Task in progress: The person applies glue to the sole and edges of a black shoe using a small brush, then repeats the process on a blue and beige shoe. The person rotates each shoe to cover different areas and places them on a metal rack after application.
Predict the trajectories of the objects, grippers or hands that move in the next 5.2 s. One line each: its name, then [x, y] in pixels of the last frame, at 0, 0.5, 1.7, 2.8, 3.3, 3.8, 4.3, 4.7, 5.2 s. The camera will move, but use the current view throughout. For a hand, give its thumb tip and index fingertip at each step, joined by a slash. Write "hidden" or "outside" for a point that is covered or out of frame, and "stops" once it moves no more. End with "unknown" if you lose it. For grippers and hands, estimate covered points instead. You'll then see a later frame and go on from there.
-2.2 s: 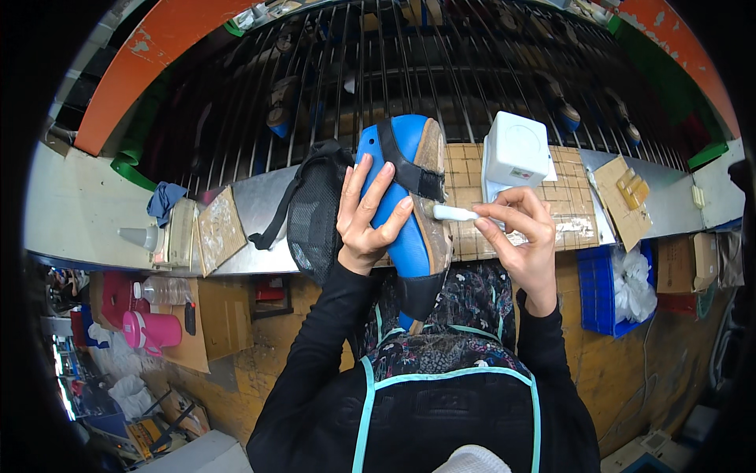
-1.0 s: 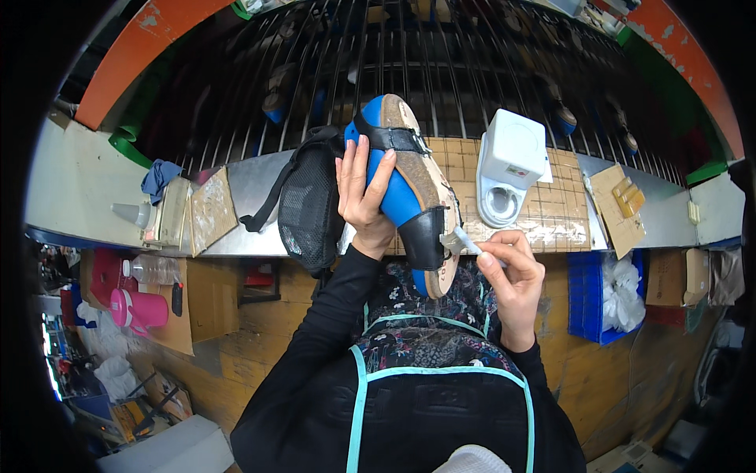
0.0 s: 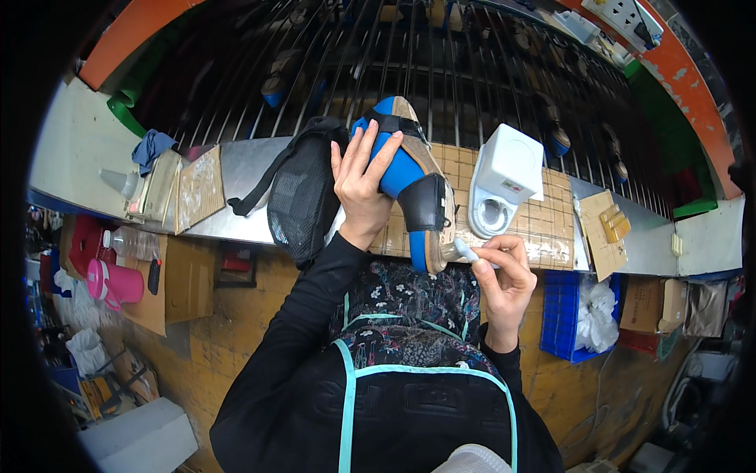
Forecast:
blue and beige sandal with black straps: [408, 183] [413, 180] [441, 169] [458, 195] [456, 227] [435, 235] [360, 221] [396, 216] [417, 219]
small white glue brush: [471, 254] [478, 230] [500, 208] [501, 193] [496, 211] [512, 237] [504, 223] [493, 234] [451, 212]
left hand: [403, 166]/[400, 132] [399, 165]/[404, 132] [415, 166]/[420, 126] [443, 260]/[446, 211] [444, 293]/[462, 256] [428, 299]/[450, 260] [302, 175]/[387, 170] [354, 183]/[393, 188] [403, 219]/[418, 204]
right hand: [472, 261]/[474, 248] [482, 244]/[489, 229] [502, 223]/[508, 210] [501, 204]/[508, 189] [495, 218]/[501, 204] [516, 243]/[518, 233] [512, 230]/[513, 228] [501, 234]/[499, 235] [458, 225]/[464, 208]

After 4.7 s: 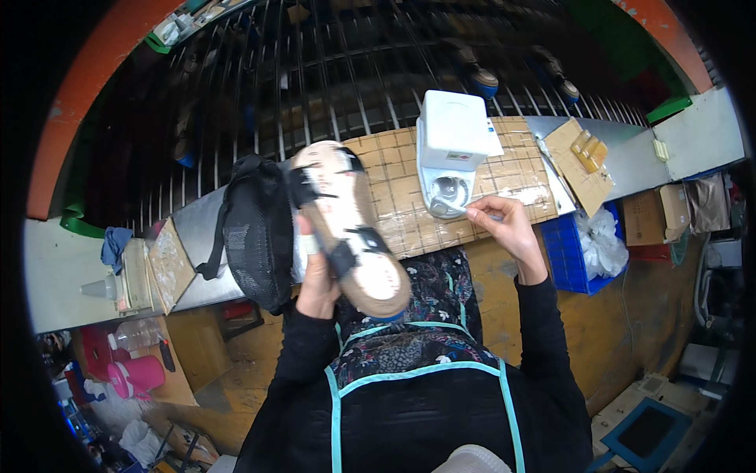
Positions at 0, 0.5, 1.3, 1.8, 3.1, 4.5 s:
blue and beige sandal with black straps: [347, 231] [363, 233] [355, 236] [346, 234] [337, 228] [328, 222]
small white glue brush: [458, 210] [395, 214] [386, 202] [391, 228] [395, 246] [399, 247]
left hand: [290, 218]/[338, 200] [342, 246]/[365, 211] [331, 237]/[358, 212] [305, 223]/[344, 200] [316, 223]/[333, 193] [307, 212]/[321, 188]
right hand: [466, 208]/[465, 208] [407, 225]/[407, 206] [399, 210]/[396, 194] [401, 235]/[397, 221] [406, 253]/[404, 237] [412, 251]/[410, 237]

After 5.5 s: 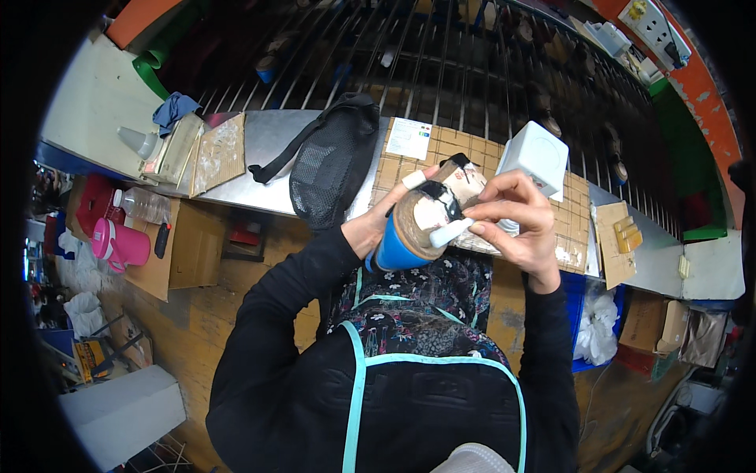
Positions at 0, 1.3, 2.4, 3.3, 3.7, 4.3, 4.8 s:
blue and beige sandal with black straps: [423, 215] [409, 241] [444, 296] [441, 197] [448, 182] [427, 119] [389, 58]
small white glue brush: [457, 229] [446, 244] [466, 265] [450, 263] [513, 123] [558, 222] [591, 166]
left hand: [426, 164]/[454, 182] [431, 218]/[465, 219] [435, 284]/[453, 263] [408, 158]/[446, 173] [398, 170]/[441, 151] [391, 113]/[437, 128] [359, 63]/[382, 69]
right hand: [469, 225]/[469, 209] [461, 241]/[457, 224] [482, 262]/[476, 242] [475, 261]/[480, 245] [518, 149]/[526, 134] [553, 233]/[557, 222] [592, 177]/[579, 178]

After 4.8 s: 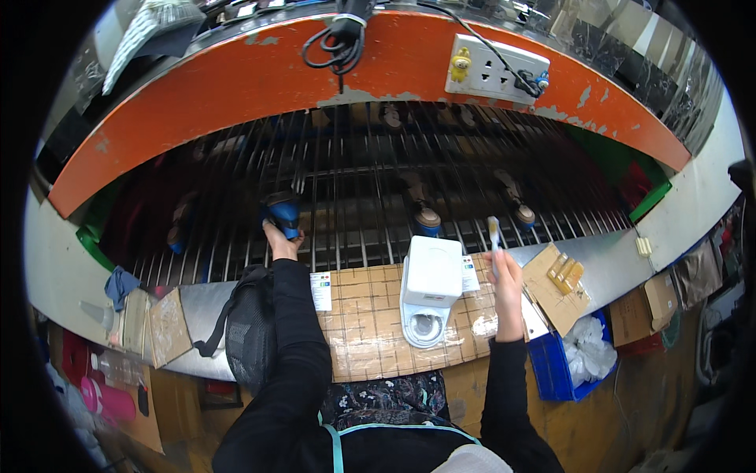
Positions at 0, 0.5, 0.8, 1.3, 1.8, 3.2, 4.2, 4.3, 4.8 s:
blue and beige sandal with black straps: [282, 208] [268, 211] [254, 218] stops
small white glue brush: [495, 240] [433, 205] [474, 188] [505, 295] [453, 335] [455, 328] [377, 363] [373, 353] [375, 308]
blue and beige sandal with black straps: [422, 207] [416, 198] [434, 206] [386, 334] [230, 356] [281, 370] [328, 358] [329, 361] [335, 363]
left hand: [262, 216]/[284, 215] [249, 236]/[260, 233] [264, 216]/[255, 236] [394, 357]/[422, 306] [230, 408]/[214, 327] [312, 375]/[257, 333] [327, 337]/[311, 319] [331, 342]/[316, 324] [338, 349]/[332, 337]
right hand: [499, 250]/[487, 257] [416, 223]/[439, 212] [452, 192]/[458, 188] [477, 345]/[490, 308] [461, 342]/[464, 340] [466, 326]/[467, 331] [391, 371]/[390, 359] [387, 363]/[387, 351] [394, 326]/[396, 313]

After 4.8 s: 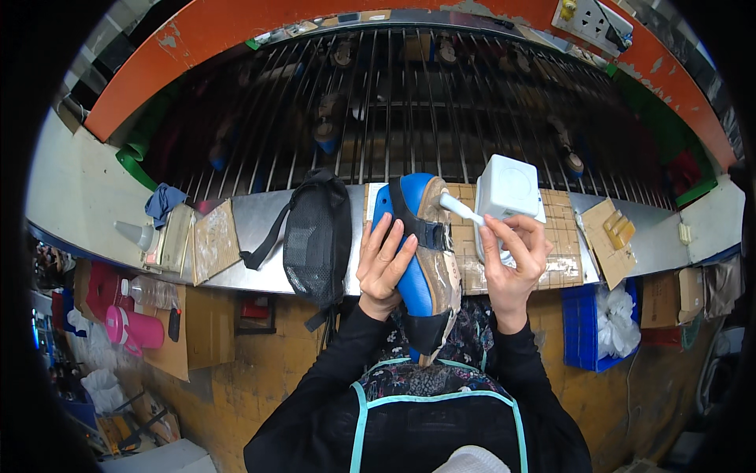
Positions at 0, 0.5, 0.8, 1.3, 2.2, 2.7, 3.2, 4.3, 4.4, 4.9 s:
small white glue brush: [465, 212] [471, 229] [473, 235] [486, 238] [481, 257] [470, 250] [466, 266] [458, 268] [457, 272] [462, 240]
blue and beige sandal with black straps: [422, 263] [427, 264] [427, 264] [432, 269] [431, 270] [423, 267] [415, 262] [408, 254] [406, 253] [407, 245]
left hand: [417, 255]/[417, 237] [421, 258]/[427, 241] [424, 258]/[430, 240] [429, 258]/[435, 240] [427, 256]/[436, 238] [420, 254]/[426, 235] [411, 246]/[412, 226] [405, 236]/[401, 211] [401, 232]/[397, 207] [406, 226]/[382, 199]
right hand: [481, 233]/[487, 218] [490, 244]/[495, 230] [492, 249]/[496, 235] [501, 250]/[506, 236] [500, 269]/[502, 256] [490, 262]/[492, 246] [482, 272]/[484, 259] [479, 272]/[480, 260] [477, 276]/[478, 263] [475, 259]/[477, 248]

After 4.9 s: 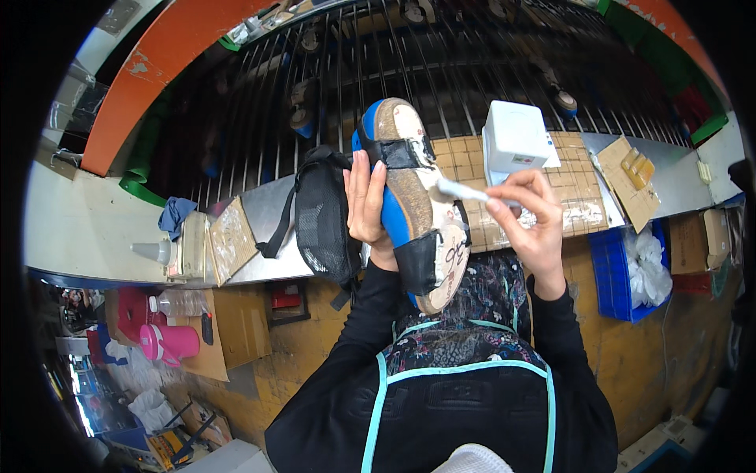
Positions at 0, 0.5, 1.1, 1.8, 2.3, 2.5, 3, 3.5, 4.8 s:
small white glue brush: [470, 193] [482, 236] [476, 219] [478, 228] [480, 205] [479, 222] [482, 236] [477, 218] [495, 182]
blue and beige sandal with black straps: [413, 206] [398, 186] [395, 182] [402, 178] [412, 181] [411, 182] [409, 183] [408, 185] [457, 186]
left hand: [409, 187]/[378, 164] [393, 168]/[360, 150] [395, 171]/[382, 156] [389, 155]/[375, 128] [391, 160]/[384, 127] [393, 163]/[385, 129] [395, 170]/[378, 135] [394, 175]/[382, 138] [458, 236]/[448, 195]
right hand: [487, 211]/[487, 199] [498, 241]/[495, 231] [489, 233]/[492, 219] [488, 237]/[490, 220] [494, 218]/[495, 204] [491, 226]/[492, 212] [492, 245]/[490, 233] [492, 234]/[494, 220] [506, 190]/[505, 175]

